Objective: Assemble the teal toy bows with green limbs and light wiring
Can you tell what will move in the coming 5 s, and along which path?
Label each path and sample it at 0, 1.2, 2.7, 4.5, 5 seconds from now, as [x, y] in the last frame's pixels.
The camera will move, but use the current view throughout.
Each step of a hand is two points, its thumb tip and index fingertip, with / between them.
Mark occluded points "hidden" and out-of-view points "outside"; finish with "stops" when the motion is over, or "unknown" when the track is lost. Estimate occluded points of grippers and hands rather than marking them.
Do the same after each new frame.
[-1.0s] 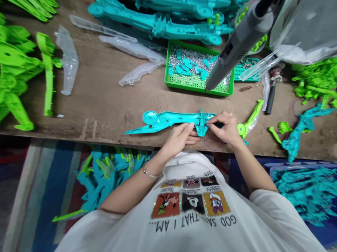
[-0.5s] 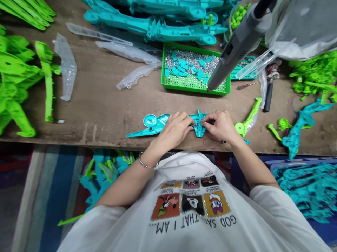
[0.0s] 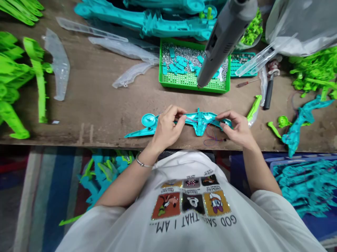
thin red and blue light wire: [208, 130] [205, 130] [174, 120] [178, 117] [178, 117]
left hand: [185, 117]/[186, 117] [180, 127]/[183, 126] [133, 120]/[135, 112] [137, 109]/[136, 107] [130, 108]/[128, 105]
right hand: [221, 125]/[216, 119] [204, 123]/[204, 115] [205, 122]/[202, 113] [217, 127]/[211, 129] [212, 140]/[211, 141]

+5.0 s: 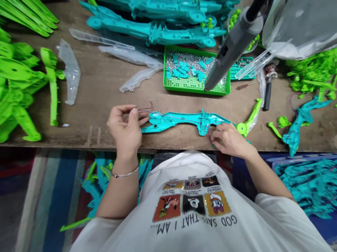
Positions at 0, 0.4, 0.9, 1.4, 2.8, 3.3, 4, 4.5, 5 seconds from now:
teal toy bow body: [203, 121] [203, 121] [203, 121] [203, 121] [205, 120] [212, 121] [212, 122] [211, 122] [215, 123]
thin red and blue light wire: [182, 118] [180, 117] [169, 119] [164, 119] [178, 116] [181, 116] [181, 116] [181, 115] [183, 119]
green bow limb with round hub: hidden hidden hidden hidden [126, 118] [147, 126] [149, 118] [151, 115] [142, 117]
left hand: [137, 110]/[134, 108] [135, 110]/[132, 108] [107, 113]/[104, 112] [119, 120]/[117, 119] [95, 131]/[108, 126] [119, 122]/[133, 124] [135, 106]/[135, 110] [138, 99]/[140, 101] [161, 130]/[163, 118]
right hand: [214, 141]/[214, 141] [220, 119]/[220, 120] [221, 123]/[218, 117] [202, 119]/[198, 113] [182, 114]/[179, 112] [185, 114]/[181, 111] [184, 115]/[181, 111] [184, 114]/[181, 111] [187, 119]/[182, 114]

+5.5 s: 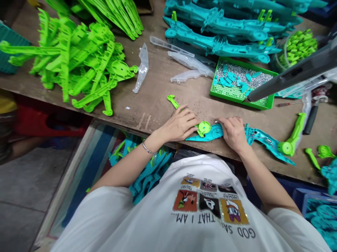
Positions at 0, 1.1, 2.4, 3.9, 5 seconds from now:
thin red and blue light wire: [217, 124] [202, 115] [190, 114] [194, 117] [193, 118]
left hand: [197, 129]/[201, 124] [200, 121]/[198, 118] [178, 119]/[180, 114] [194, 124]/[188, 117] [193, 123]/[188, 117]
right hand: [222, 124]/[217, 119] [210, 117]/[201, 109] [191, 117]/[192, 120] [194, 121]/[194, 124] [195, 127]/[191, 122]

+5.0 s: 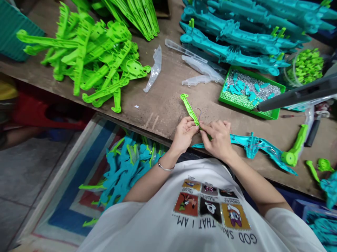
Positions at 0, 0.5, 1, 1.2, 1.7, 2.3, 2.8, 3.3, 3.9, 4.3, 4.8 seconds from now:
thin red and blue light wire: [201, 122] [201, 122] [196, 118] [197, 118] [195, 118] stops
left hand: [202, 127]/[196, 120] [202, 127]/[196, 119] [198, 122]/[193, 115] stops
right hand: [202, 131]/[199, 126] [211, 124]/[205, 118] [194, 115]/[190, 112] [194, 113]/[192, 111] [192, 113]/[187, 111] [194, 111]/[190, 109] [192, 111]/[185, 111] [193, 111]/[183, 106] [193, 111]/[183, 102] [194, 110]/[184, 103] [191, 109]/[189, 107]

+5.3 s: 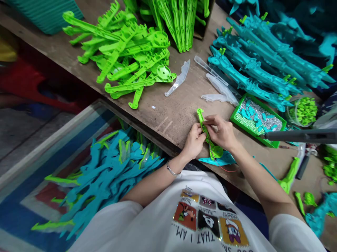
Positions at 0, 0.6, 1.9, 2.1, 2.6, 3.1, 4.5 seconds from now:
thin red and blue light wire: [205, 130] [209, 137] [212, 142] [212, 142] [214, 147] [213, 145] [220, 151]
left hand: [209, 134]/[205, 127] [211, 133]/[205, 127] [216, 141]/[206, 129] [216, 141]/[206, 129] [216, 141]/[206, 129] [214, 144]/[205, 128] [214, 159]/[219, 154]
right hand: [208, 127]/[205, 121] [220, 128]/[214, 123] [211, 153]/[213, 153] [214, 153]/[214, 154] [219, 149]/[216, 148] [217, 149]/[216, 151] [227, 154]/[223, 154]

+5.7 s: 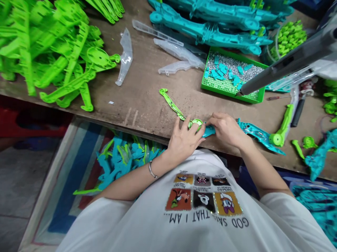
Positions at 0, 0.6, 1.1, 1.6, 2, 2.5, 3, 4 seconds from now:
thin red and blue light wire: [204, 123] [206, 123] [207, 123] [207, 123] [214, 125] [214, 125] [216, 125] [222, 125]
left hand: [203, 140]/[208, 126] [204, 137]/[208, 123] [204, 137]/[208, 124] [206, 140]/[209, 124] [204, 139]/[208, 124] [203, 139]/[208, 124] [202, 139]/[209, 124] [215, 135]/[220, 124]
right hand: [214, 124]/[207, 125] [215, 124]/[211, 126] [215, 125]/[210, 126] [216, 124]/[213, 127] [228, 124]/[225, 126] stops

